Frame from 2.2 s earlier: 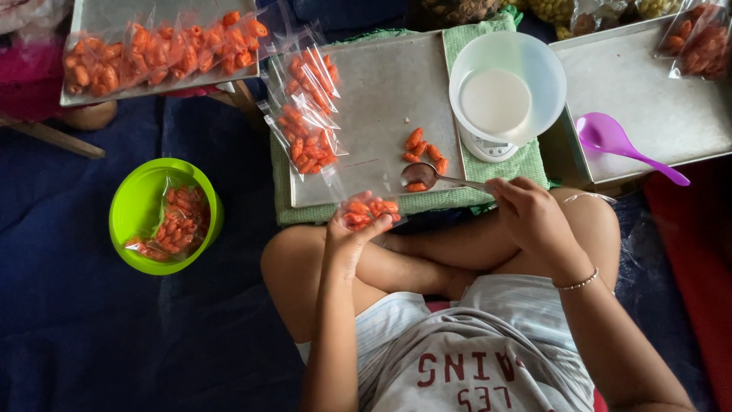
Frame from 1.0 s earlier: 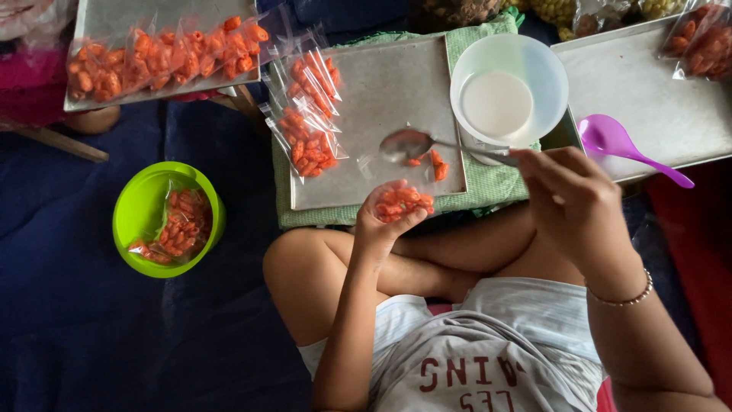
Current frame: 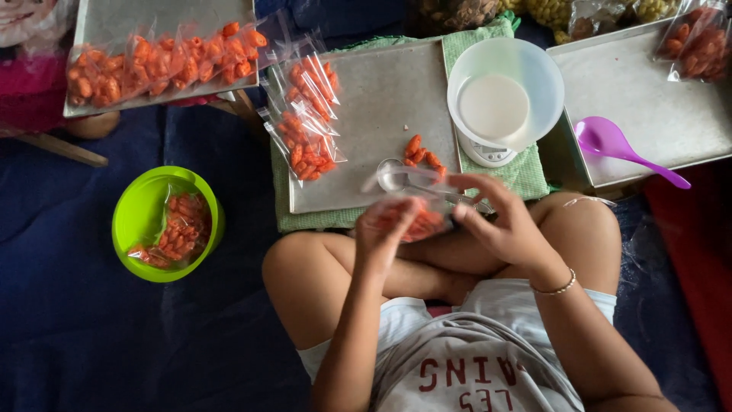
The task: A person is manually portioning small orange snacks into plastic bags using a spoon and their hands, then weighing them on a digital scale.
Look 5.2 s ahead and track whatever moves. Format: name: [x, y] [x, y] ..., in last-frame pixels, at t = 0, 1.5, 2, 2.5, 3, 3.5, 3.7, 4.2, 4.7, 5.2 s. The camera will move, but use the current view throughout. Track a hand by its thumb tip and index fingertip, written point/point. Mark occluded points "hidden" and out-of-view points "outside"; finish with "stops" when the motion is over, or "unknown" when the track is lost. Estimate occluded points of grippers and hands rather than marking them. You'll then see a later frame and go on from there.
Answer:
metal spoon: [426, 190] [426, 190] [426, 190] [426, 190] [430, 194] [481, 172] [473, 189] [457, 185] [465, 182] [544, 95]
small clear bag of orange snacks: [408, 217] [496, 103] stops
orange snack piece: [440, 173] [440, 173] [440, 173] [440, 173] [440, 173] [440, 173] [426, 192] [429, 194] [434, 186] [501, 91]
left hand: [418, 204]/[412, 202] [386, 197]/[372, 185] [385, 197]/[375, 187] [384, 197]/[374, 188] [370, 196]/[356, 186] stops
right hand: [451, 211]/[453, 181] [605, 143]/[634, 123] [603, 147]/[625, 127] [574, 150]/[582, 143] [460, 210]/[459, 198] [516, 225]/[505, 190] [509, 224]/[501, 204] [499, 193]/[495, 188] [505, 185]/[501, 182] [604, 103]/[586, 96]

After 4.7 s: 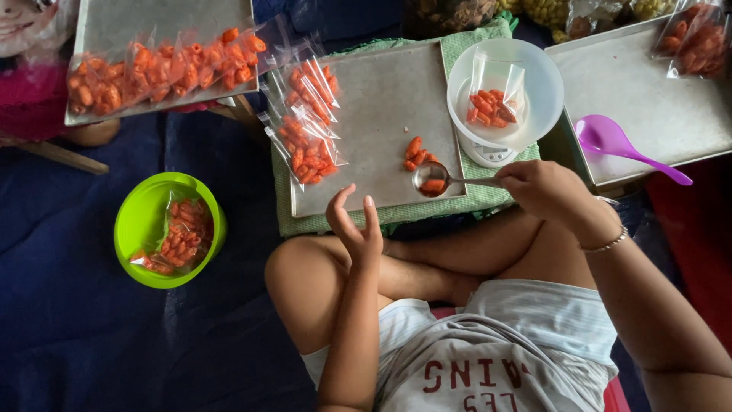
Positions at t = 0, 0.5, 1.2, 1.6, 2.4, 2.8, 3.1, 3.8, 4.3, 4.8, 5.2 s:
metal spoon: [463, 181] [541, 92] [555, 52] [636, 50] [448, 173] [430, 189] [429, 189] [440, 187] stops
small clear bag of orange snacks: [493, 103] [493, 103] [493, 103] [493, 103] [493, 103] [493, 103] [493, 103] [490, 104] [500, 132] [480, 220] [473, 222]
orange snack piece: [432, 185] [497, 89] [489, 82] [489, 82] [489, 82] [489, 82] [489, 82] [489, 86] hidden hidden hidden
left hand: [368, 196]/[353, 186] [367, 201]/[349, 188] [365, 200]/[348, 187] [366, 200]/[348, 188] [366, 197]/[349, 186] [366, 197]/[350, 186] [365, 197]/[349, 187] [364, 206]/[347, 192] [444, 199]/[402, 158] [472, 201]/[473, 185] [459, 198]/[472, 188]
right hand: [504, 183]/[499, 180] [600, 100]/[582, 93] [593, 76]/[580, 64] [638, 102]/[640, 88] [481, 199]/[473, 186] [456, 206]/[454, 192] [465, 210]/[476, 179] [522, 86]/[526, 76] [529, 143]/[528, 136] [510, 197]/[501, 188] [475, 213]/[484, 184]

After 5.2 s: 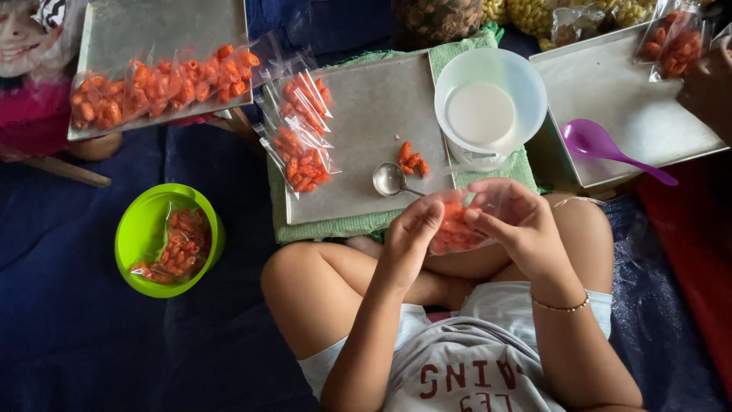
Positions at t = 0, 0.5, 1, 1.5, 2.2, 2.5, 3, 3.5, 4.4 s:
small clear bag of orange snacks: [459, 225] [451, 223] [449, 217] [440, 220] [401, 217] [297, 179] [315, 183] stops
small clear bag of orange snacks: hidden hidden hidden [688, 67] [688, 67] [688, 67] [688, 67] [688, 67] [698, 54]
left hand: [445, 203]/[459, 193] [460, 217]/[450, 198] [432, 201]/[431, 194] [414, 197]/[413, 189] [400, 205]/[397, 200] [287, 182]/[282, 178] [310, 182]/[271, 175] [339, 199]/[268, 177] [277, 189]/[245, 189]
right hand: [463, 217]/[471, 189] [443, 231]/[454, 204] [465, 205]/[457, 178] [468, 205]/[460, 193] [465, 200]/[463, 179] [515, 187]/[516, 165] [514, 188]/[514, 165] [520, 187]/[520, 165] [651, 94]/[664, 73]

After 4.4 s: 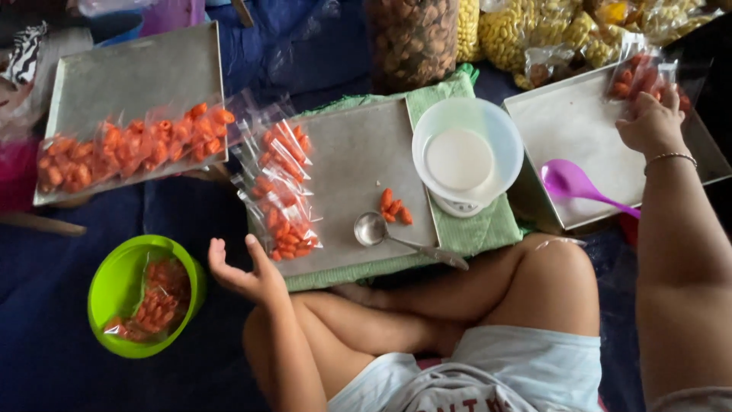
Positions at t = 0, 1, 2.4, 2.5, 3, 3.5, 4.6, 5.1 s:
small clear bag of orange snacks: [663, 92] [671, 142] [412, 290] [409, 289] [417, 259] [454, 151] stops
left hand: [251, 240]/[217, 243] [270, 247]/[259, 235] [433, 280]/[424, 260] [427, 276]/[422, 259] [412, 273]/[398, 230] [446, 305]/[447, 298] [438, 294]/[439, 290] [440, 294]/[440, 289]
right hand: [622, 127]/[634, 106] [630, 175]/[698, 137] [429, 278]/[430, 264] [426, 281]/[430, 265] [446, 234]/[446, 233] [471, 134]/[481, 121] [603, 170]/[637, 164] [604, 170]/[635, 164]

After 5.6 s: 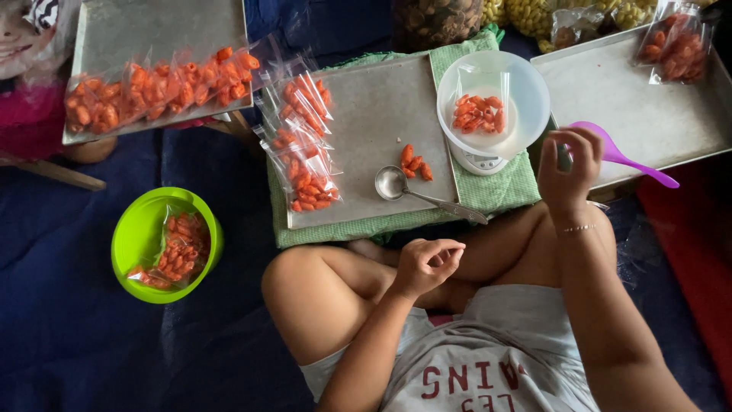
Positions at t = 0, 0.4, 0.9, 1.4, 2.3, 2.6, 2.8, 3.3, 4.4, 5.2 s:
small clear bag of orange snacks: [480, 109] [478, 110] [467, 158] [448, 187] [442, 187] [444, 191] [444, 190] [444, 189] [437, 186] [440, 199]
left hand: [459, 253]/[460, 247] [457, 251]/[459, 245] [440, 180]/[413, 155] [421, 170]/[441, 180] [418, 170]/[434, 178] [423, 174]/[432, 180] [418, 168]/[432, 176] [417, 170]/[430, 170] [450, 183]/[446, 176] [444, 189]/[441, 176]
right hand: [552, 137]/[562, 130] [496, 87]/[504, 84] [491, 137]/[488, 130] [458, 159]/[462, 157] [455, 159]/[454, 154] [459, 162]/[456, 156] [459, 161]/[458, 154] [460, 163]/[457, 155] [457, 169]/[456, 153] [458, 185]/[459, 172]

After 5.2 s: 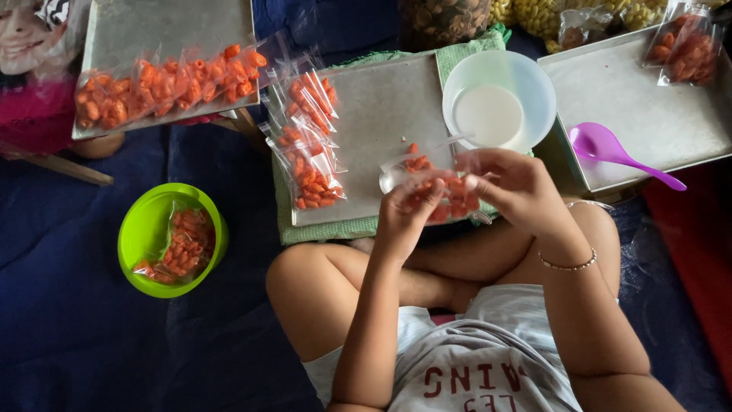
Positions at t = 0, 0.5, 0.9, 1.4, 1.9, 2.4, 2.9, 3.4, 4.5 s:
small clear bag of orange snacks: [444, 195] [491, 100] [488, 106] [488, 106] [488, 106] [488, 106] [488, 106] [490, 108] [315, 203]
left hand: [448, 185]/[445, 172] [477, 258]/[478, 242] [474, 276]/[477, 267] [475, 270]/[476, 264] [475, 266]/[475, 262] [476, 266]/[476, 261] [476, 266]/[476, 261] [470, 269]/[472, 263] [443, 270]/[433, 263]
right hand: [462, 181]/[463, 168] [514, 82]/[513, 85] [524, 93]/[556, 62] [626, 138]/[653, 127] [648, 143]/[673, 133] [647, 144]/[670, 134] [642, 142]/[666, 132] [516, 96]/[521, 93] [331, 200]/[328, 190]

